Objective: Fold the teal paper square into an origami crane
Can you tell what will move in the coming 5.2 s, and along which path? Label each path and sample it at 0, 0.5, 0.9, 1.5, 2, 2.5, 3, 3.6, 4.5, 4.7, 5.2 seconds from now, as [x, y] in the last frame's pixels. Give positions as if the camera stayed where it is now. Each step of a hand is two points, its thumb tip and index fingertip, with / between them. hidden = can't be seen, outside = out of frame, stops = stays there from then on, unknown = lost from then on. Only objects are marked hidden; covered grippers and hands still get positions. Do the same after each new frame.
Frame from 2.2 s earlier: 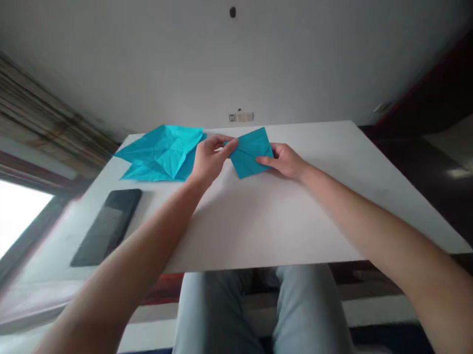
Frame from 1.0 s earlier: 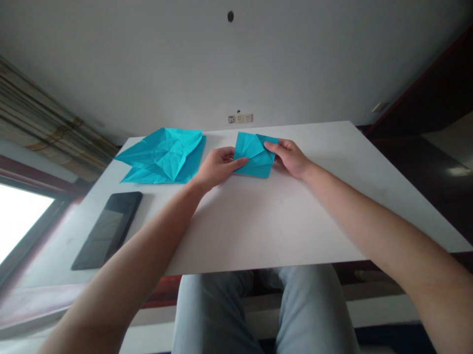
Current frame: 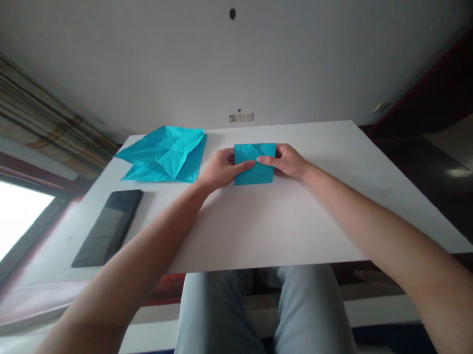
small folded teal paper square: [254, 163] [264, 150] [267, 145] [262, 150] [256, 157] [257, 158] [257, 155] [236, 132] [253, 150] stops
left hand: [261, 162]/[249, 163] [254, 164]/[244, 157] [257, 166]/[247, 161] [260, 169]/[253, 164] [258, 159]/[249, 161] [259, 164]/[250, 163] [258, 165]/[252, 160] [236, 143]/[229, 145] [245, 162]/[241, 147] [247, 159]/[240, 144] [251, 159]/[241, 152]
right hand: [256, 159]/[255, 160] [265, 141]/[265, 142] [269, 135]/[266, 134] [264, 140]/[262, 140] [257, 153]/[260, 156] [258, 153]/[258, 156] [259, 151]/[259, 153] [259, 147]/[265, 154] [259, 147]/[263, 143] [260, 146]/[264, 134] [259, 148]/[263, 147]

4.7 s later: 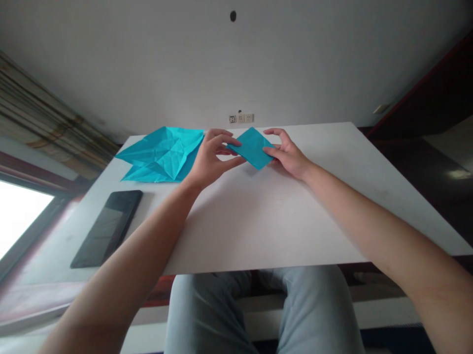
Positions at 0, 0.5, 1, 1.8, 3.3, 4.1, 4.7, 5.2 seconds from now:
small folded teal paper square: [254, 148] [255, 148] [251, 150] [260, 157] [256, 182] stops
left hand: [248, 160]/[240, 146] [251, 160]/[241, 153] [247, 145]/[241, 143] [254, 173]/[253, 162] [247, 170]/[246, 168] [248, 173]/[248, 169] [251, 176]/[249, 174] [249, 174]/[249, 169]
right hand: [260, 147]/[264, 136] [259, 149]/[263, 148] [258, 153]/[259, 147] [262, 150]/[263, 135] [255, 171]/[256, 170] [256, 172]/[257, 170] [260, 172]/[255, 173] [255, 170]/[257, 170]

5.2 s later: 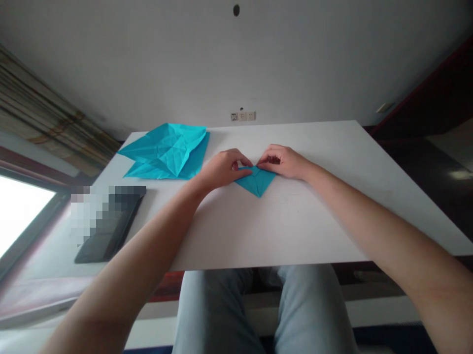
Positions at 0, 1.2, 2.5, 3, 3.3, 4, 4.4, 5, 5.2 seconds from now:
left hand: [251, 172]/[251, 167] [251, 170]/[251, 165] [255, 171]/[244, 172] [249, 191]/[257, 173] [250, 197]/[258, 172] [248, 187]/[251, 174] [252, 176]/[247, 172] [252, 178]/[248, 169] [251, 164]/[250, 164]
right hand: [257, 168]/[259, 168] [260, 162]/[259, 164] [255, 167]/[259, 167] [270, 177]/[267, 174] [267, 184]/[265, 174] [264, 188]/[263, 177] [263, 176]/[260, 168] [260, 179]/[258, 168] [263, 169]/[266, 168]

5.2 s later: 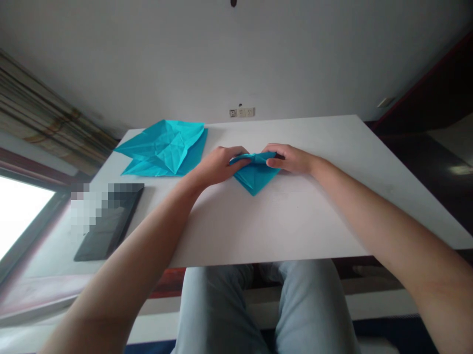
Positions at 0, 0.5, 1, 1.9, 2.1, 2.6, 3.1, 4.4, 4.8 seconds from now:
left hand: [250, 161]/[249, 161] [242, 162]/[252, 160] [259, 171]/[253, 164] [259, 163]/[249, 162] [246, 157]/[242, 159] [241, 160]/[237, 157] [243, 163]/[251, 156] [247, 159]/[248, 158] [248, 151]/[241, 165]
right hand: [262, 165]/[265, 165] [258, 165]/[259, 164] [261, 170]/[259, 163] [257, 166]/[261, 160] [260, 159]/[266, 158] [265, 160]/[272, 154] [267, 160]/[262, 156] [263, 151]/[261, 151] [258, 166]/[259, 149]

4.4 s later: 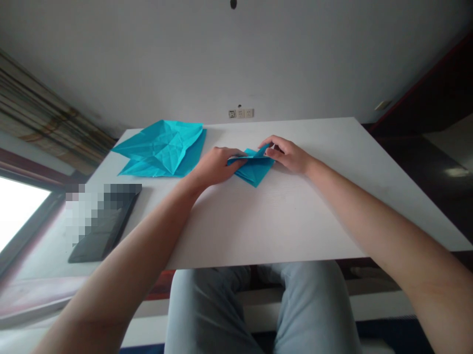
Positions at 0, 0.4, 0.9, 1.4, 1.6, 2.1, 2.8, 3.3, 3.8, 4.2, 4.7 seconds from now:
left hand: [245, 160]/[247, 159] [246, 153]/[240, 166] [247, 154]/[239, 166] [242, 155]/[238, 158] [244, 158]/[241, 160] [245, 160]/[240, 164] [252, 163]/[247, 161] [235, 157]/[238, 155] [237, 151]/[237, 145] [241, 154]/[239, 153] [237, 163]/[244, 155]
right hand: [261, 152]/[260, 152] [257, 168]/[258, 150] [258, 163]/[262, 160] [264, 160]/[267, 160] [262, 162]/[266, 159] [259, 160]/[270, 159] [258, 163]/[269, 159] [257, 168]/[260, 158] [255, 176]/[253, 147] [259, 173]/[251, 174] [255, 180]/[250, 171]

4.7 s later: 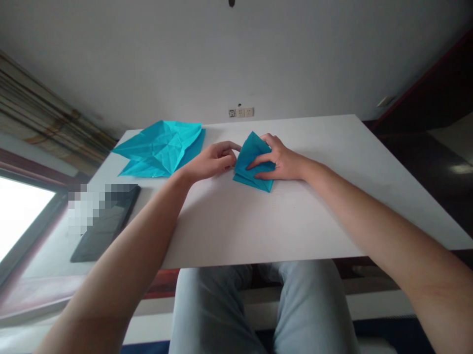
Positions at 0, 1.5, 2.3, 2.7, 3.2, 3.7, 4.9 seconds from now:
small folded teal paper square: [254, 163] [255, 165] [252, 170] [250, 169] [249, 171] [249, 173] [246, 180]
left hand: [235, 163]/[243, 155] [246, 165]/[237, 164] [240, 147]/[235, 151] [233, 138]/[232, 141] [231, 135]/[230, 138] [228, 128]/[228, 138] [230, 155]/[236, 156]
right hand: [254, 179]/[249, 170] [257, 183]/[246, 153] [256, 195]/[242, 135] [256, 198]/[240, 132] [255, 199]/[239, 132] [254, 198]/[238, 134] [253, 201]/[235, 167]

